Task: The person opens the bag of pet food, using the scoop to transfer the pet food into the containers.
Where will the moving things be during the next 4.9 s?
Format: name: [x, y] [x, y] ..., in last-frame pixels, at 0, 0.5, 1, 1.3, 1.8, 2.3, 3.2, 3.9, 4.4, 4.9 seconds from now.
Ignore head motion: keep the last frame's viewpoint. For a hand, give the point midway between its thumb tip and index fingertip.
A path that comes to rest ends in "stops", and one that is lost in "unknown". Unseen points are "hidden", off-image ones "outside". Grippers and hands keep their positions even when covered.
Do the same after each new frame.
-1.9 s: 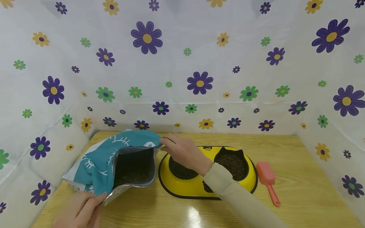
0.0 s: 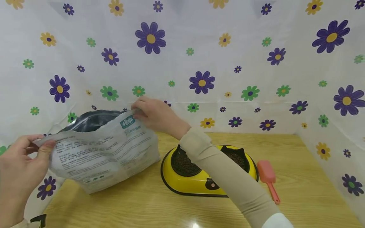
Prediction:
left hand: [52, 137] [57, 135] [62, 136] [70, 135] [74, 136] [80, 134] [84, 137] [92, 141] [104, 136] [98, 138]
right hand: [133, 112] [132, 113] [125, 118] [124, 118] [122, 122] [123, 121] [123, 121] [121, 128] [114, 132] [115, 130]

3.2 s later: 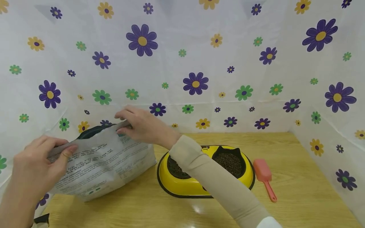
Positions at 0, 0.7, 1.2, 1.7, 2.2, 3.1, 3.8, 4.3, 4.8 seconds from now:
left hand: [75, 143] [83, 147] [96, 141] [90, 143] [86, 142] [94, 139] [77, 146] [98, 162] [75, 173]
right hand: [115, 125] [114, 132] [106, 136] [107, 135] [109, 135] [102, 136] [120, 129] [146, 127] [141, 139]

